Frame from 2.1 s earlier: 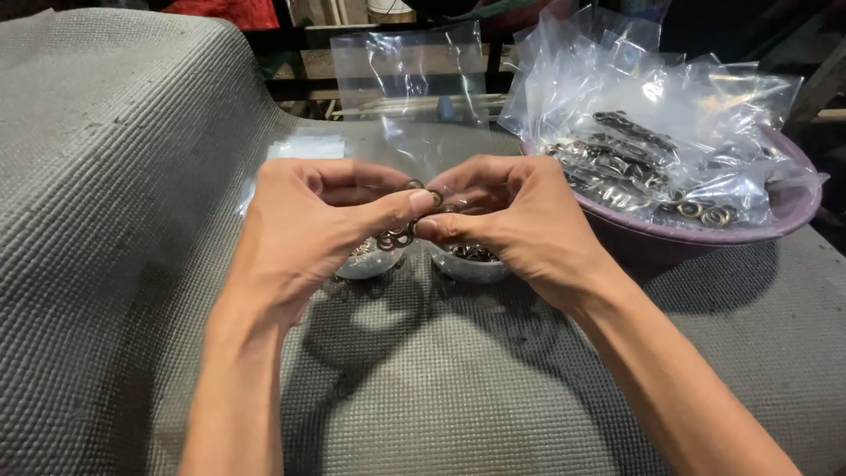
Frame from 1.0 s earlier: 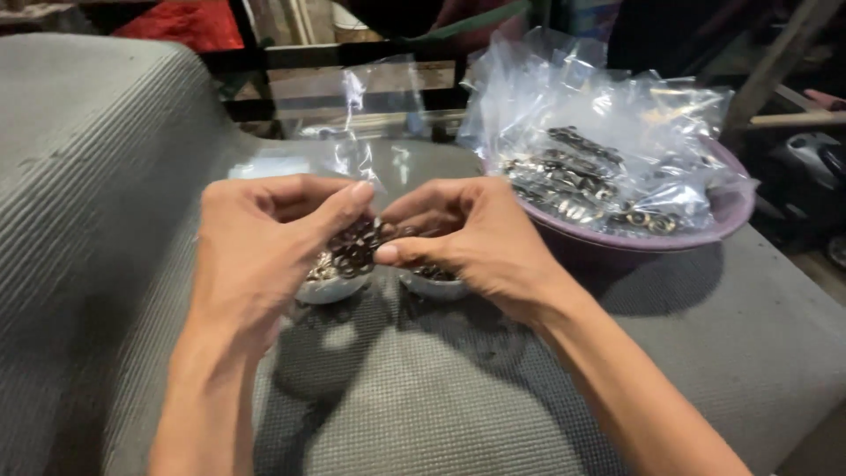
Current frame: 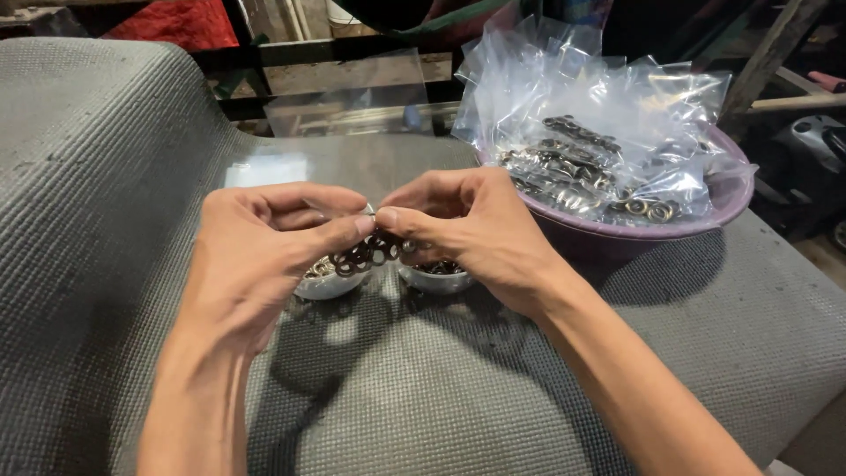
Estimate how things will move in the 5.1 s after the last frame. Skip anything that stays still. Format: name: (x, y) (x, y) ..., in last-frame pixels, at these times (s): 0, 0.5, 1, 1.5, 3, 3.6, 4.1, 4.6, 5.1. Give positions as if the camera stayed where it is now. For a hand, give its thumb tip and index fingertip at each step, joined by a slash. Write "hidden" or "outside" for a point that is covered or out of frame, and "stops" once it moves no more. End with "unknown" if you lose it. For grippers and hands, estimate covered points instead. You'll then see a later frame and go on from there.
clear plastic bag filled with metal rings: (354, 161) (352, 178) (356, 151) (344, 151) (338, 161) (345, 154) (346, 142) (361, 135) (541, 73)
left hand: (380, 227)/(365, 207) (373, 212)/(360, 203) (381, 226)/(367, 199) (375, 227)/(364, 208) (369, 232)/(357, 209) (352, 214)/(348, 197) (374, 229)/(355, 190) (376, 226)/(359, 188) (351, 195)/(333, 166)
right hand: (381, 219)/(377, 217) (375, 232)/(373, 224) (383, 229)/(385, 212) (376, 234)/(381, 212) (380, 242)/(385, 225) (385, 231)/(387, 216) (386, 212)/(387, 210) (392, 222)/(390, 212) (552, 90)/(544, 107)

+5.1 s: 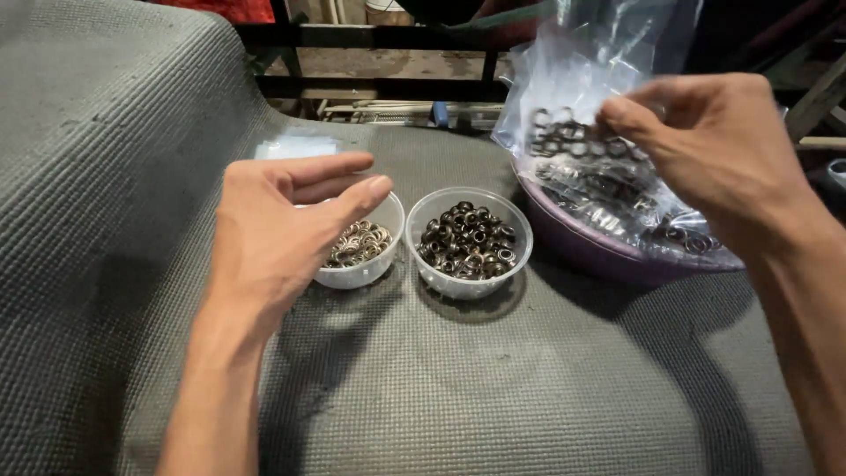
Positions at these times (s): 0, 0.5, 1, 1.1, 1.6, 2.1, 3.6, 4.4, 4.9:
clear plastic bag filled with metal rings: (611, 90) (620, 113) (620, 113) (620, 113) (620, 113) (620, 113) hidden hidden hidden
clear plastic bag: hidden hidden hidden hidden hidden hidden (418, 170) (396, 247) (381, 268)
left hand: (390, 191)/(373, 158) (355, 230)/(323, 200) (348, 225)/(316, 193) (347, 224)/(312, 192) (270, 207)/(287, 197) (301, 237)/(284, 224) (353, 157)/(362, 157) (400, 156)/(379, 143) (379, 160)/(361, 171)
right hand: (607, 105)/(595, 121) (626, 102)/(684, 69) (545, 165)/(587, 122) (545, 169)/(583, 127) (508, 135)/(531, 126) (442, 241)/(444, 236) (445, 173)/(435, 149) (430, 302)/(429, 314) (417, 344)/(440, 350)

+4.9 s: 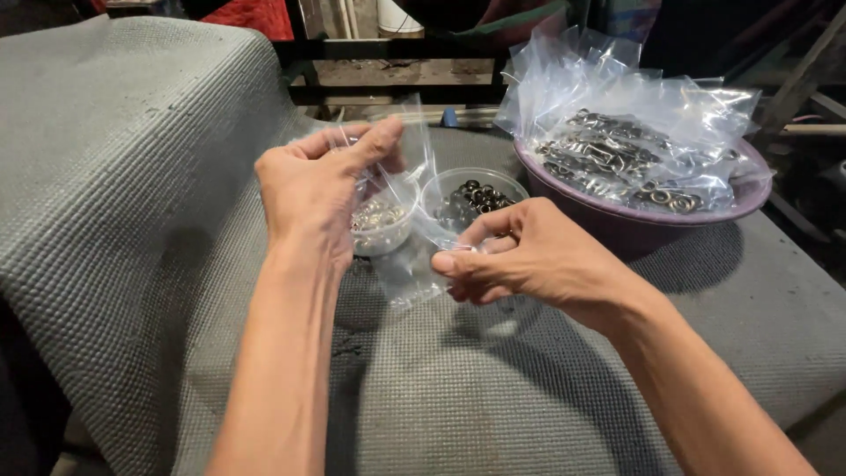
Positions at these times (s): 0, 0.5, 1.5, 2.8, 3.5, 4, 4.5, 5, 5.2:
clear plastic bag: (403, 205) (424, 243) (418, 236) (424, 272) (422, 248) (417, 199) (409, 184) (416, 185) (431, 180)
left hand: (401, 119)/(387, 131) (448, 168)/(416, 175) (405, 174)/(393, 173) (424, 202)/(407, 208) (411, 190)/(405, 203) (367, 160)/(365, 174) (360, 156)/(355, 181) (350, 159)/(350, 160) (387, 154)/(370, 166)
right hand: (432, 262)/(451, 276) (447, 210)/(452, 186) (455, 239)/(442, 239) (450, 229)/(464, 242) (457, 193)/(460, 194) (487, 208)/(463, 210) (438, 235)/(462, 270) (462, 235)/(468, 260) (456, 227)/(450, 241)

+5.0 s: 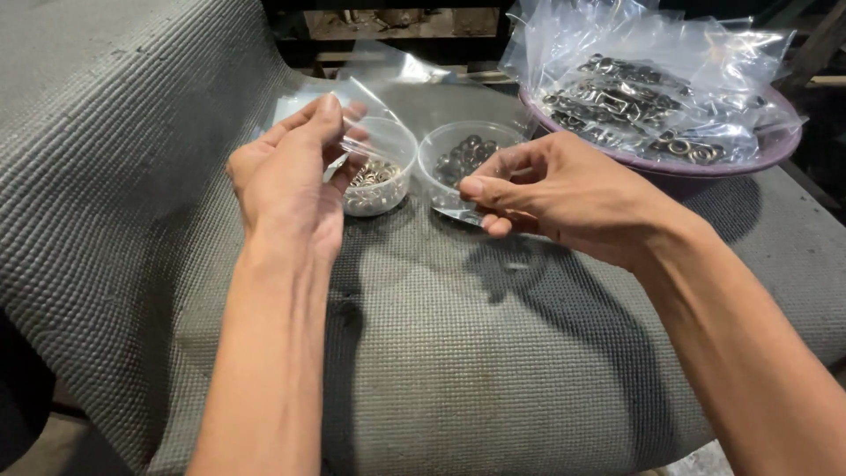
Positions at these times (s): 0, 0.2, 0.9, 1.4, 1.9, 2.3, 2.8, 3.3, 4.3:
clear plastic bag: (412, 130) (428, 123) (391, 223) (445, 228) (435, 224) (423, 240) (442, 235) (439, 208) (422, 223)
left hand: (338, 100)/(339, 102) (379, 91)/(361, 110) (409, 149)/(384, 99) (426, 162)/(425, 159) (422, 166)/(412, 132) (408, 171)/(415, 131) (420, 150)/(419, 154) (423, 170)/(424, 177) (434, 161)/(423, 172)
right hand: (464, 185)/(469, 212) (456, 175)/(450, 192) (437, 132)/(437, 156) (448, 126)/(452, 155) (442, 97)/(448, 109) (433, 138)/(419, 147) (442, 130)/(439, 144) (442, 138)/(438, 140) (429, 158)/(438, 164)

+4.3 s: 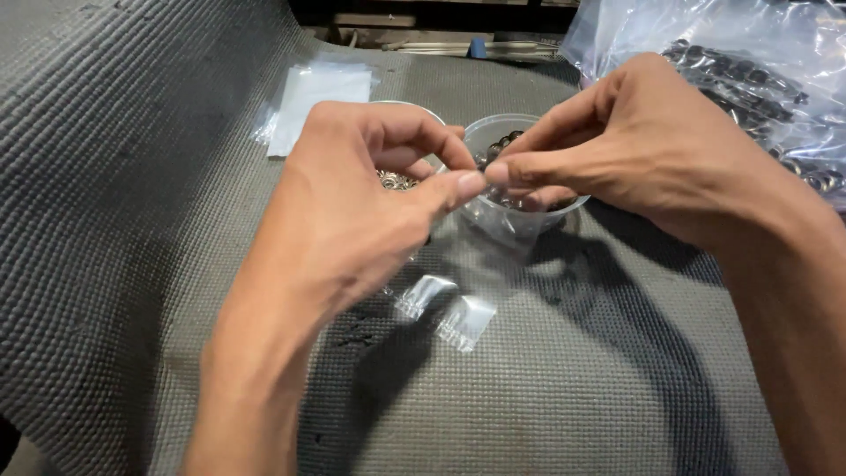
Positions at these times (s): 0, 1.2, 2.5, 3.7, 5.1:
clear plastic bag: (465, 258) (454, 271) (459, 257) (472, 248) (462, 242)
small metal ring: hidden (414, 254) hidden hidden (430, 235)
left hand: (487, 182)/(473, 196) (387, 128)/(400, 136) (454, 189)/(462, 189) (430, 211)/(450, 160) (410, 180)/(394, 166)
right hand: (481, 176)/(488, 180) (464, 215)/(473, 193) (468, 221)/(461, 179) (491, 199)/(490, 196) (474, 185)/(475, 193)

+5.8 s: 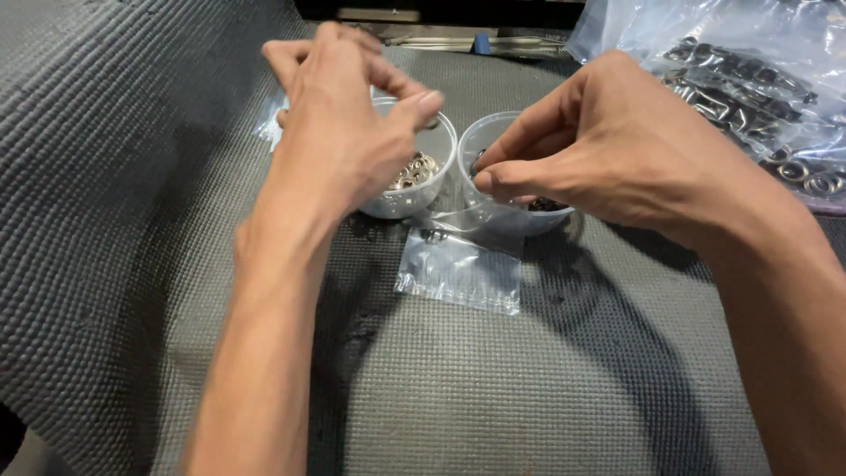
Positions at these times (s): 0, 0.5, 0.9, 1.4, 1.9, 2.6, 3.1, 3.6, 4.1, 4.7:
clear plastic bag: (465, 241) (464, 238) (470, 245) (469, 244) (468, 240) (459, 245) (455, 244) (452, 246) (451, 248) (446, 251)
small metal ring: (432, 235) (432, 234) (438, 233) (437, 229) (435, 230) (424, 216) (421, 222) (419, 231) (419, 234) (413, 240)
left hand: (446, 98)/(421, 122) (451, 164)/(467, 173) (418, 166)/(457, 167) (421, 171)/(461, 167) (433, 168)/(463, 162) (418, 102)/(409, 118) (399, 172)/(403, 161) (390, 172)/(399, 162) (406, 133)/(391, 139) (467, 177)/(467, 170)
right hand: (486, 184)/(476, 193) (493, 177)/(477, 187) (494, 177)/(488, 169) (506, 180)/(487, 161) (499, 113)/outside (501, 176)/(487, 141) (479, 180)/(472, 164) (480, 193)/(468, 170) (476, 198)/(467, 171) (473, 187)/(465, 171)

